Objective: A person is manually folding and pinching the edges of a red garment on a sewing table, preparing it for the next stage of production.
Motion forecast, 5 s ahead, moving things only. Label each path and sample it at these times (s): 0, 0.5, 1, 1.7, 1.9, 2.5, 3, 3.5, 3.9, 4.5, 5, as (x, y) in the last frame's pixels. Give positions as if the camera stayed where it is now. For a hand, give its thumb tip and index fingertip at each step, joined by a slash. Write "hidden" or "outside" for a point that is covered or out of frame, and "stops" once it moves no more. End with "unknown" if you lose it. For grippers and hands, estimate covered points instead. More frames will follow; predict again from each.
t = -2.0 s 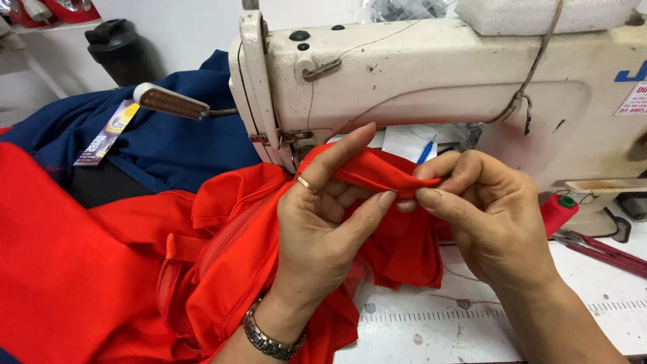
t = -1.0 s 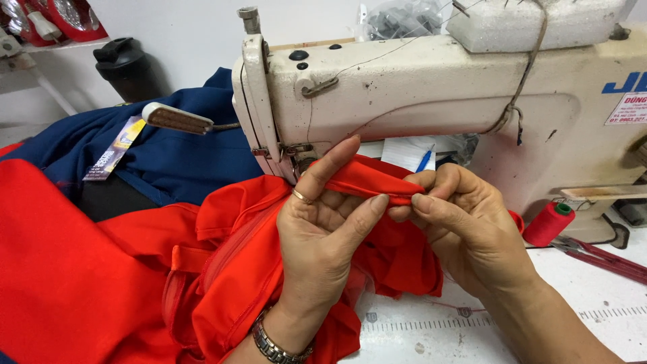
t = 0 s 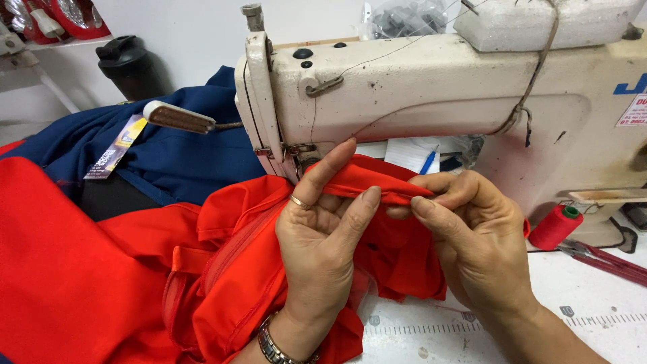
left hand: (375, 195)/(348, 146) (380, 197)/(355, 146) (381, 201)/(355, 142) (382, 202)/(356, 143) (381, 203)/(355, 143) (385, 202)/(366, 145) (391, 214)/(371, 146) stops
right hand: (422, 204)/(436, 214) (420, 204)/(439, 212) (423, 207)/(441, 212) (422, 207)/(440, 212) (422, 207)/(440, 212) (426, 206)/(449, 213) stops

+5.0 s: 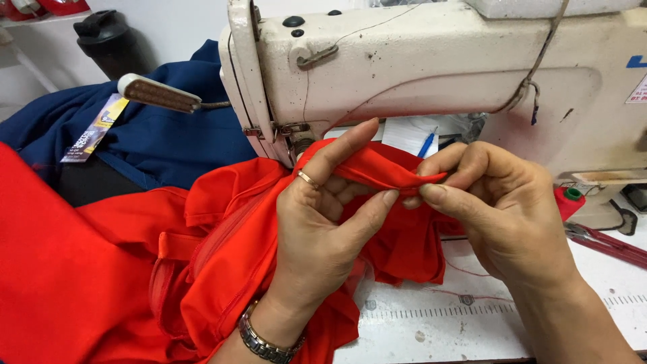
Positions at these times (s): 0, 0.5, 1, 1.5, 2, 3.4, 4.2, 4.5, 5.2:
left hand: (393, 194)/(369, 126) (396, 193)/(374, 130) (396, 193)/(371, 129) (398, 195)/(372, 131) (400, 193)/(373, 130) (375, 174)/(357, 128) (380, 182)/(362, 129) stops
right hand: (429, 192)/(454, 198) (429, 190)/(455, 197) (431, 190)/(457, 197) (430, 190)/(455, 195) (424, 192)/(440, 198) (427, 183)/(445, 193) (430, 185)/(448, 191) stops

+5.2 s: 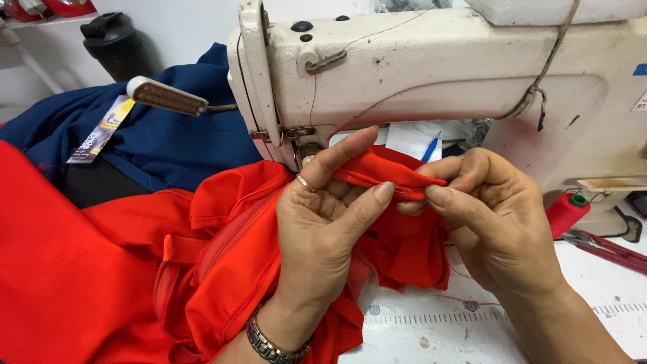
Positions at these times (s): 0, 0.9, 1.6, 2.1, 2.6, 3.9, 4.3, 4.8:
left hand: (388, 189)/(371, 134) (397, 200)/(382, 134) (397, 196)/(382, 135) (397, 196)/(383, 135) (400, 197)/(382, 140) (406, 199)/(386, 143) (385, 182)/(374, 136) (382, 182)/(369, 137)

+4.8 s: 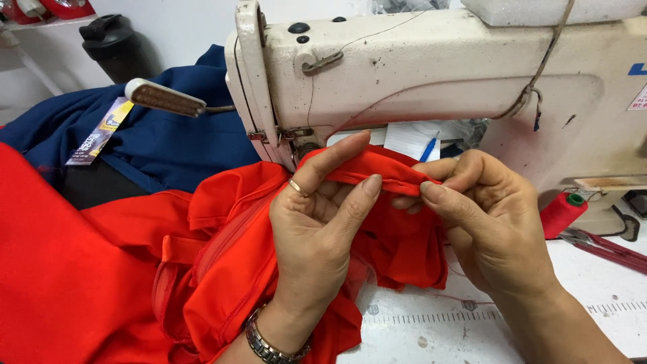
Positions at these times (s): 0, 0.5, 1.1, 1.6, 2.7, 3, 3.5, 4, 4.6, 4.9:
left hand: (378, 183)/(366, 137) (382, 186)/(367, 142) (383, 190)/(367, 141) (387, 190)/(369, 140) (395, 204)/(382, 142) (393, 200)/(380, 141) (392, 200)/(380, 143) stops
right hand: (431, 187)/(450, 198) (432, 187)/(455, 194) (432, 191)/(450, 195) (433, 189)/(452, 196) (439, 193)/(465, 199) (438, 194)/(464, 200) (437, 194)/(462, 203) (436, 194)/(459, 200) (430, 194)/(454, 199) (422, 197)/(443, 202)

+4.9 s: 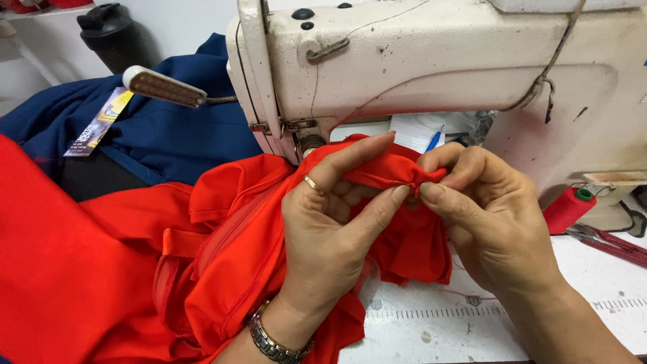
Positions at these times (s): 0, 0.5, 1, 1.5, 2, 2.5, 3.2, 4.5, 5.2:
left hand: (405, 192)/(387, 137) (388, 177)/(377, 133) (387, 178)/(372, 129) (393, 184)/(374, 132) (392, 186)/(376, 130) (392, 186)/(377, 132) (400, 198)/(386, 131) (403, 196)/(383, 134) (403, 195)/(385, 136)
right hand: (430, 190)/(452, 195) (435, 186)/(457, 191) (436, 184)/(458, 193) (437, 185)/(461, 192) (437, 189)/(462, 191) (439, 189)/(462, 191) (441, 193)/(469, 199) (433, 194)/(458, 205) (430, 197)/(451, 204)

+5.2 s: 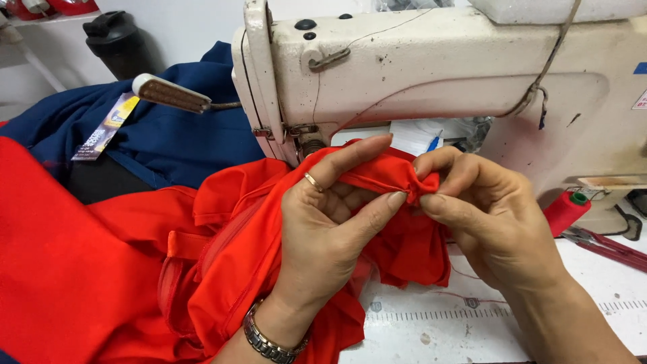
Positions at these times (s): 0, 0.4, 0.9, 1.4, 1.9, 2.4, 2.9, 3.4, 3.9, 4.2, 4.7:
left hand: (403, 198)/(386, 141) (405, 194)/(390, 141) (387, 182)/(369, 136) (386, 184)/(367, 135) (390, 187)/(371, 136) (393, 190)/(374, 136) stops
right hand: (429, 201)/(449, 207) (430, 196)/(452, 200) (436, 191)/(459, 200) (436, 192)/(459, 201) (436, 191)/(459, 198) stops

